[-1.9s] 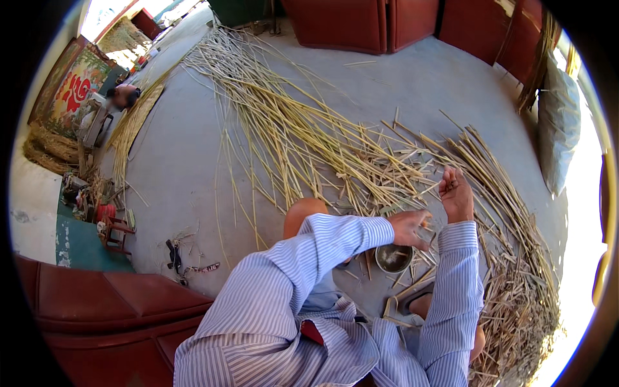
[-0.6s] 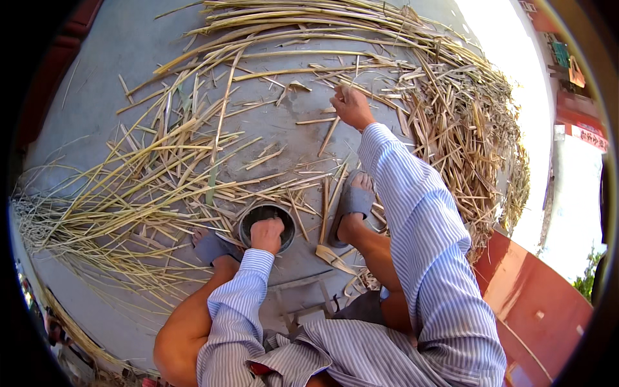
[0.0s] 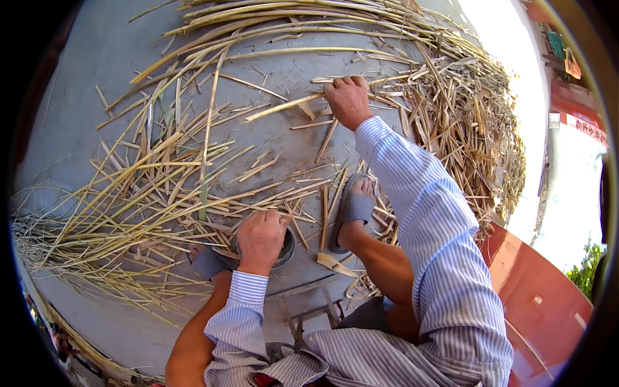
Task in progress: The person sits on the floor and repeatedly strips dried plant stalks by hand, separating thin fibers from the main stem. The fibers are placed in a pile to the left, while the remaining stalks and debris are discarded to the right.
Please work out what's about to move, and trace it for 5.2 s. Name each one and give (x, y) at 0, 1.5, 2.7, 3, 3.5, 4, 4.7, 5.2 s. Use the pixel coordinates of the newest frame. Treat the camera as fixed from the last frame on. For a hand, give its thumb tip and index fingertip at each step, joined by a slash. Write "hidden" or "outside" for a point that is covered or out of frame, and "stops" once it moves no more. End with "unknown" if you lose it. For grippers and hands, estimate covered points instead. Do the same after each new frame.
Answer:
long dried reed stalk: (334, 93) (501, 283) (461, 260) (421, 296) (455, 288) (353, 317) (355, 260) (309, 312)
left hand: (282, 218)/(276, 214) outside/(251, 369) (318, 311)/(287, 297) (332, 338)/(291, 333) (333, 350)/(257, 316) (285, 343)/(241, 326) (207, 324)/(174, 315) (317, 319)/(267, 303)
right hand: (329, 94)/(330, 89) (572, 204)/(566, 165) (516, 248)/(500, 228) (536, 235)/(511, 209) (540, 262)/(519, 221) (536, 148)/(525, 120) (543, 148)/(527, 137) (495, 244)/(450, 207)

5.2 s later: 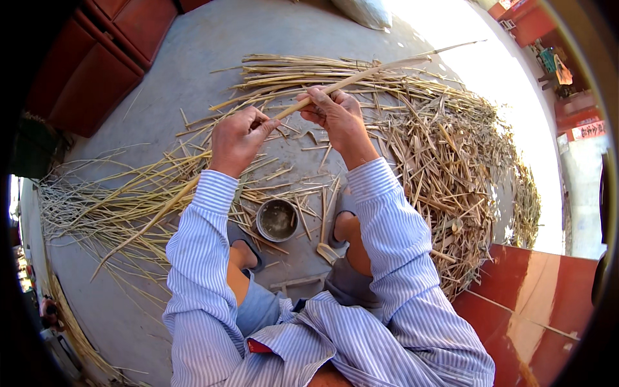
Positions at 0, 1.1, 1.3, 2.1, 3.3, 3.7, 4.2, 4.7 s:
long dried reed stalk: (276, 119) (227, 138) (223, 135) (233, 141) (228, 145) (217, 156) (167, 205) hidden
left hand: (278, 124)/(265, 126) (251, 126)/(236, 127) (248, 125)/(233, 125) (250, 140)/(240, 138) (258, 135)/(244, 134) (253, 134)/(244, 134) (231, 180)/(228, 177) (123, 232)/(122, 231)
right hand: (316, 88)/(309, 91) (296, 98)/(291, 110) (394, 78)/(380, 78) (301, 95)/(293, 99) (299, 100)/(293, 105) (359, 89)/(352, 93) (393, 93)/(377, 91) (346, 90)/(336, 92)

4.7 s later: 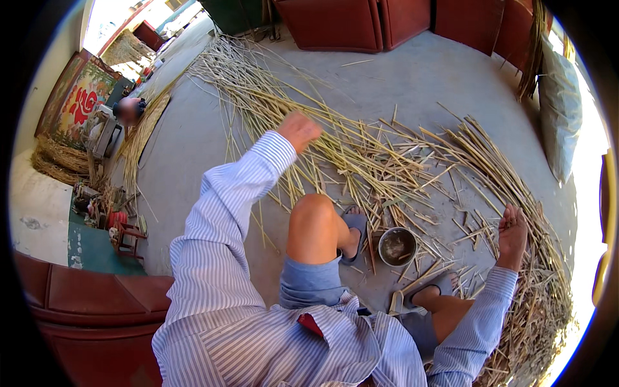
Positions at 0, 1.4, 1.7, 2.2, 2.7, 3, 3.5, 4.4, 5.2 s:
long dried reed stalk: hidden (469, 181) (485, 185) (506, 215) (508, 218) (493, 199) (502, 205) (517, 210) (491, 200)
left hand: (308, 135)/(310, 133) (412, 208)/(417, 194) (408, 212)/(415, 197) (460, 221)/(473, 210) (483, 197)/(479, 187) (473, 190)/(471, 179) (477, 192)/(475, 184) (489, 187)/(487, 173) (484, 169)/(479, 166)
right hand: (521, 209)/(514, 204) (467, 190)/(470, 185) (504, 208)/(505, 208) (530, 250)/(534, 246) (536, 266)/(534, 270) (544, 257)/(538, 252) (536, 241)/(538, 236) (538, 224)/(535, 219) (540, 228)/(534, 228)

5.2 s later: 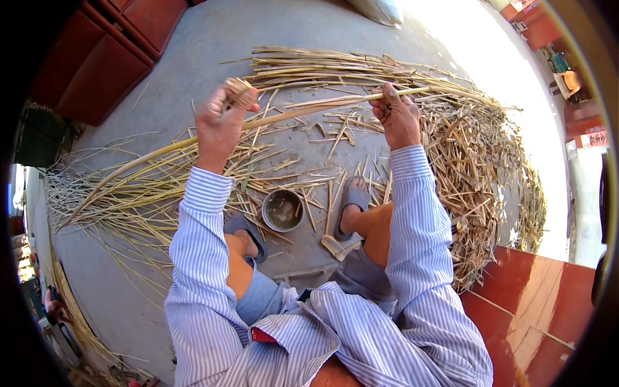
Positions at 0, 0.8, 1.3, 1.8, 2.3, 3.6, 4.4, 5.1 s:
long dried reed stalk: (300, 112) (282, 116) (288, 114) (323, 98) (313, 108) (300, 111) (288, 120) (267, 135)
left hand: (260, 97)/(257, 98) (221, 77)/(213, 82) (277, 123)/(270, 111) (268, 117)/(260, 113) (288, 129)/(278, 124) (253, 141)/(242, 137) (262, 144)/(258, 142) (197, 117)/(184, 116)
right hand: (390, 82)/(383, 88) (400, 88)/(393, 93) (401, 86)/(397, 93) (380, 81)/(371, 85) (358, 85)/(349, 87) (359, 84)/(351, 85) (351, 79)/(342, 79) (350, 79)/(342, 83)

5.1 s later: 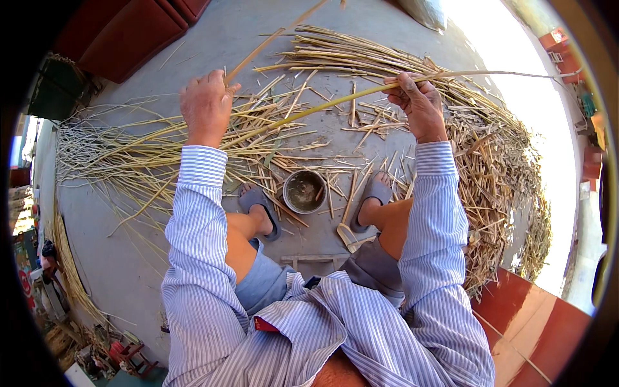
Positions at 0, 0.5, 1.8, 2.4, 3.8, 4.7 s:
long dried reed stalk: (309, 111) (326, 100) (324, 106) (357, 92) (345, 89) (335, 107)
left hand: (238, 80)/(223, 76) (253, 136)/(244, 129) (229, 52)/(227, 58) (281, 124)/(269, 117) (326, 100)/(316, 103) (303, 85)/(285, 67)
right hand: (405, 73)/(394, 75) (416, 70)/(408, 74) (404, 75)/(396, 82) (429, 75)/(421, 80) (456, 79)/(442, 75) (416, 82)/(408, 86)

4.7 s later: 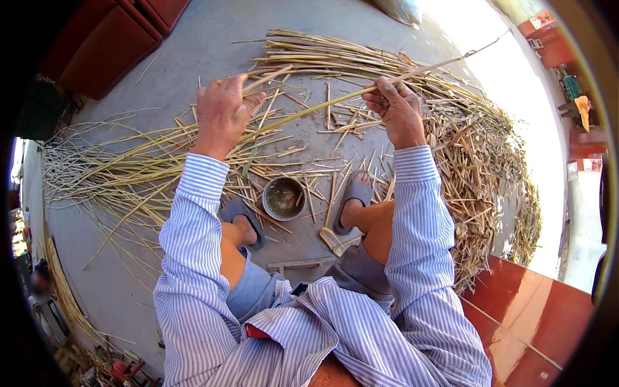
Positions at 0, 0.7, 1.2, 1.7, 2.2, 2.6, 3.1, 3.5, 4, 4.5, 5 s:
long dried reed stalk: (300, 114) (292, 105) (278, 102) (281, 100) (273, 100) (282, 122) (275, 118) (271, 119) (274, 124) (285, 142) (292, 132)
left hand: (264, 95)/(246, 79) (289, 111)/(281, 106) (261, 111)/(254, 114) (268, 108)/(261, 111) (278, 102)/(268, 102) (288, 127)/(281, 121) (219, 66)/(212, 65) (266, 117)/(262, 120) (306, 115)/(294, 112) (313, 137)/(305, 140) (317, 123)/(313, 126)
right hand: (382, 79)/(374, 84) (371, 68)/(365, 70) (379, 68)/(376, 54) (369, 64)/(361, 77) (362, 89)/(369, 100) (369, 75)/(362, 80) (359, 76)/(355, 86) (371, 70)/(363, 79) (333, 76)/(326, 78) (367, 73)/(370, 83) (374, 76)/(369, 84)

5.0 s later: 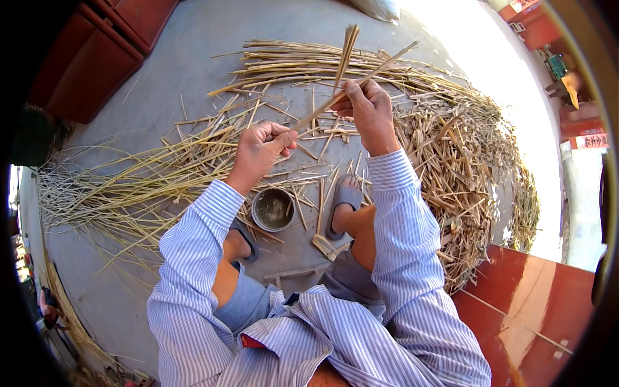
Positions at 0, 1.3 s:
long dried reed stalk: (271, 145) (229, 136)
left hand: (294, 134)/(292, 137) (288, 107)/(280, 101)
right hand: (349, 80)/(345, 88) (342, 82)/(337, 74)

